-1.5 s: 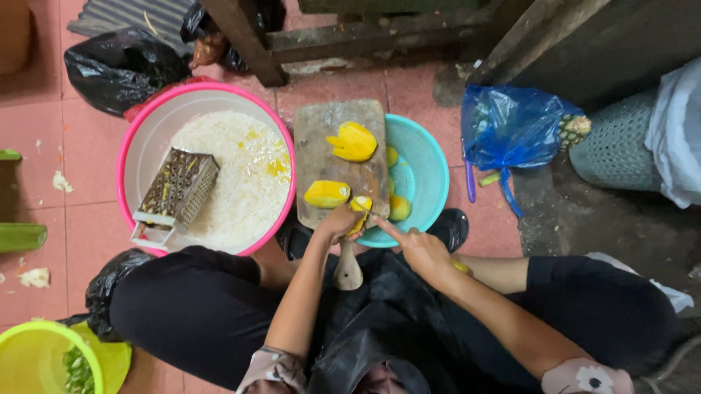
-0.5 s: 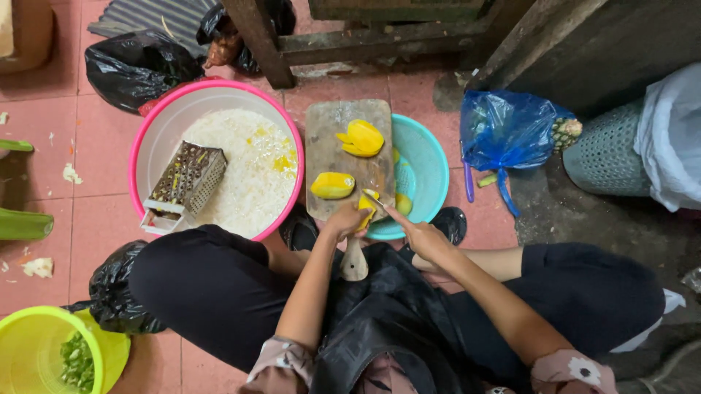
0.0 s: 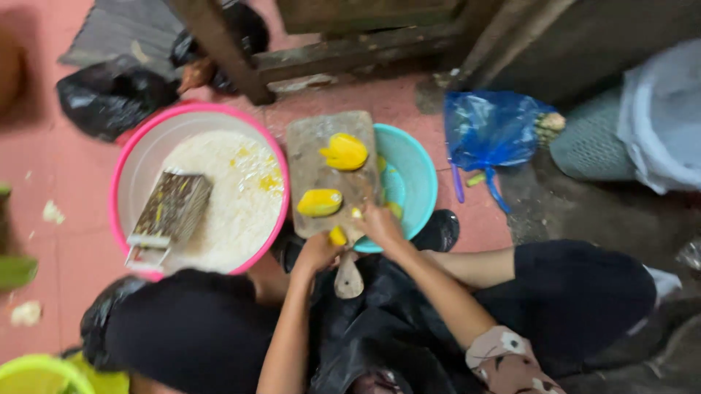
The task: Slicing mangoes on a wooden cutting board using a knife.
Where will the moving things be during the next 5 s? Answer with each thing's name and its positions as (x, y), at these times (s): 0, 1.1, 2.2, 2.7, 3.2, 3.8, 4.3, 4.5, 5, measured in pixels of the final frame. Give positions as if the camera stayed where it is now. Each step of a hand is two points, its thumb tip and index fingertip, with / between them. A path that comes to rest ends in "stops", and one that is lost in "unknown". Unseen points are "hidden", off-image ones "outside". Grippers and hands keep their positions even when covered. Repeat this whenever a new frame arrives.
yellow-handled knife: (379, 208) outside (390, 192) (372, 179) (395, 192) (333, 226) (345, 214) (369, 194) (319, 240)
peeled whole mango: (320, 202) (320, 202) (319, 205) (301, 219) (301, 219) (312, 231) (316, 233) (308, 215) (310, 210)
long angular mango slice: (337, 236) (358, 188) (346, 180) (350, 184) (316, 144) (287, 152) stops
left hand: (347, 252)/(336, 246) (349, 180)/(331, 174) (335, 226)/(312, 190) (344, 190)/(343, 189) (316, 149)/(308, 142) (298, 216)/(305, 225) (303, 210)/(316, 204) (291, 196)/(299, 190) (290, 194)/(305, 187)
right hand: (355, 222)/(366, 214) outside (393, 209)/(399, 189) (352, 174)/(357, 177) (382, 191)/(379, 190) (314, 234)/(326, 231) (338, 205)/(327, 200) (362, 202)/(365, 182) (326, 244)/(310, 208)

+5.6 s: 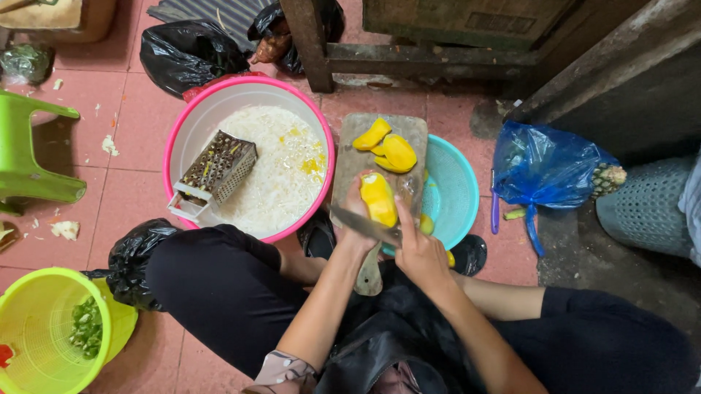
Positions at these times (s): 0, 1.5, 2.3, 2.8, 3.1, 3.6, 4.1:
yellow-handled knife: (390, 235) (391, 233) (389, 217) (394, 211) (396, 213) (401, 199) (405, 207)
peeled whole mango: (378, 199) (382, 218) (384, 224) (388, 221) (391, 224) (393, 205) (391, 221)
left hand: (354, 178)/(370, 171) (363, 195)/(377, 195) (365, 199)/(380, 200) (369, 199)/(384, 199) (370, 197)/(384, 198) (371, 190)/(392, 192) (384, 207)/(398, 217)
right hand: (411, 241)/(400, 198) (408, 244)/(398, 204) (411, 226)/(401, 193) (412, 217)/(405, 190) (415, 213)/(404, 189) (419, 188)/(410, 169) (414, 196)/(404, 177)

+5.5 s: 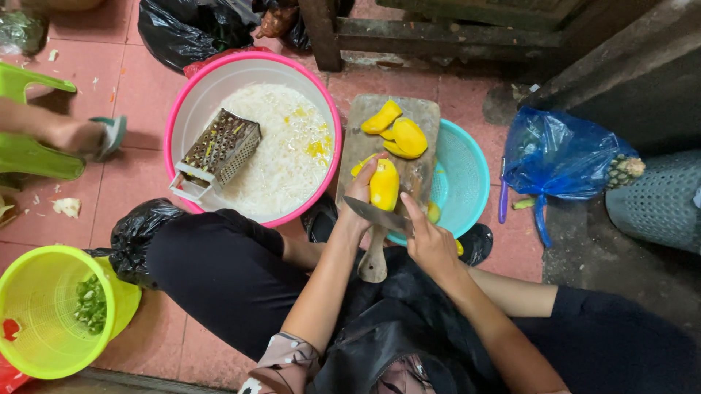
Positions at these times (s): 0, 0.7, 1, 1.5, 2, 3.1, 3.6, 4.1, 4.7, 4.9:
yellow-handled knife: (402, 224) (394, 223) (388, 214) (395, 215) (395, 197) (401, 212) (398, 200) (402, 195) (386, 181) (391, 182)
peeled whole mango: (384, 185) (378, 185) (375, 183) (383, 186) (388, 197) (384, 210) (374, 203) (370, 196) (377, 189) (366, 190)
left hand: (373, 161)/(382, 155) (369, 164)/(378, 160) (360, 162)/(368, 160) (370, 165)/(378, 163) (381, 176)/(387, 169) (377, 181)/(385, 183) (376, 183)/(383, 190) (357, 175)/(363, 175) (357, 169)/(365, 169) (357, 164)/(361, 170)
right hand: (413, 224)/(401, 192) (407, 231)/(399, 185) (397, 224)/(395, 177) (407, 230)/(409, 184) (404, 211)/(407, 165) (416, 211)/(414, 184) (412, 197)/(399, 174) (410, 194)/(396, 170) (397, 190)/(381, 165) (388, 197)/(386, 171)

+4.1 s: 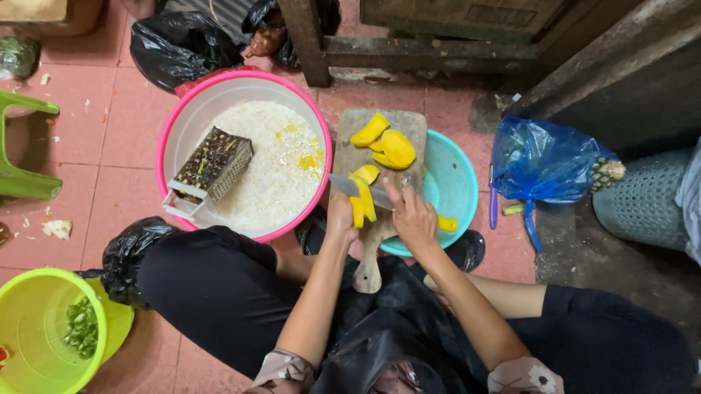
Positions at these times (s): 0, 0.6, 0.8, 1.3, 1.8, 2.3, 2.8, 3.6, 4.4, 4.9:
yellow-handled knife: (392, 201) (376, 189) (381, 190) (384, 196) (386, 197) (413, 206) (384, 214) (371, 190) stops
peeled whole mango: (361, 204) (368, 197) (358, 198) (361, 194) (363, 200) (341, 188) (335, 188) outside outside hidden
left hand: (348, 183)/(354, 183) (348, 178)/(356, 178) (348, 173)/(352, 178) (362, 174)/(351, 173) (346, 176)/(353, 181) (327, 171)/(348, 152) (316, 174)/(328, 163) (506, 162)/(527, 157) (271, 143)/(276, 137) (314, 140)/(318, 143)
right hand: (400, 201)/(385, 177) (388, 197)/(371, 173) (379, 205)/(376, 179) (375, 202)/(383, 178) (380, 194)/(388, 186) (401, 204)/(405, 199) (394, 211)/(397, 186) outside outside unknown

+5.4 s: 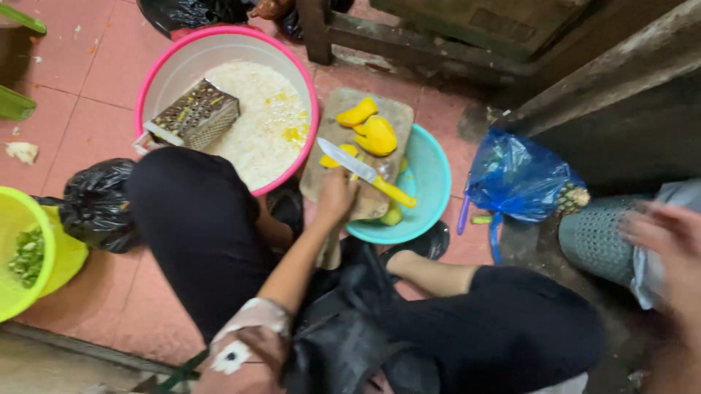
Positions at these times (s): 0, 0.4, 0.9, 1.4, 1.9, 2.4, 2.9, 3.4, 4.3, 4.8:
yellow-handled knife: (367, 172) (381, 174) (389, 222) (383, 226) (375, 208) (386, 219) (372, 215) (398, 222) stops
thin mango strip: (354, 175) (361, 177) (368, 182) hidden hidden hidden hidden (359, 184) (371, 204) (375, 207)
left hand: (356, 184)/(349, 176) (361, 186)/(358, 179) (367, 190)/(366, 182) (366, 183)/(367, 178) (367, 181)/(365, 180) (362, 186)/(362, 181) (360, 187)/(360, 185) (359, 191)/(361, 181) (364, 220)/(370, 210) (363, 215)/(371, 207)
right hand: (576, 220)/(584, 194) (388, 206)/(394, 188) (385, 238)/(391, 228) (380, 242)/(379, 211) (372, 227)/(371, 195) (380, 244)/(383, 211) (369, 236)/(370, 203) (389, 241)/(400, 208) (397, 236)/(398, 205) (392, 239)/(396, 208)

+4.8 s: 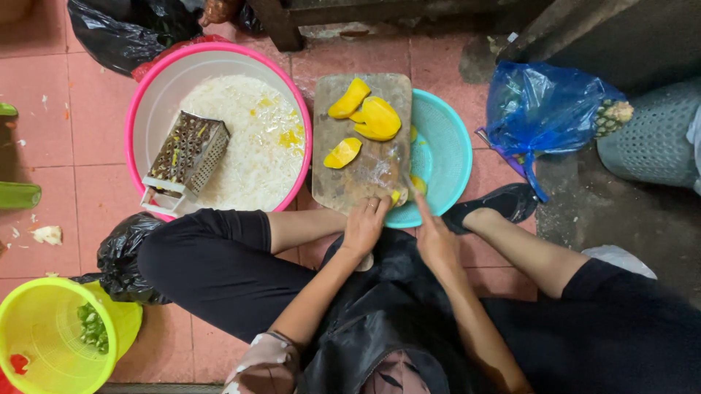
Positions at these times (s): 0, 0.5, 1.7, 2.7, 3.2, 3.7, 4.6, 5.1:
yellow-handled knife: (419, 204) (409, 203) (392, 209) (392, 210) (390, 216) (405, 210) (406, 207) (409, 203)
thin mango strip: (394, 197) (370, 180) (371, 175) (374, 174) (373, 178) (366, 182) (365, 184) (373, 172)
left hand: (383, 209)/(389, 198) (374, 186)/(365, 175) (372, 183)/(372, 183) (372, 186)/(370, 185) (369, 188)/(368, 188) (365, 188)/(363, 186) (369, 193)/(363, 183) (373, 183)/(372, 173)
right hand: (421, 227)/(416, 194) (414, 235)/(407, 203) (403, 237)/(390, 204) (405, 239)/(391, 208) (406, 245)/(387, 213) (417, 243)/(404, 211) (416, 238)/(404, 207) (418, 234)/(408, 203)

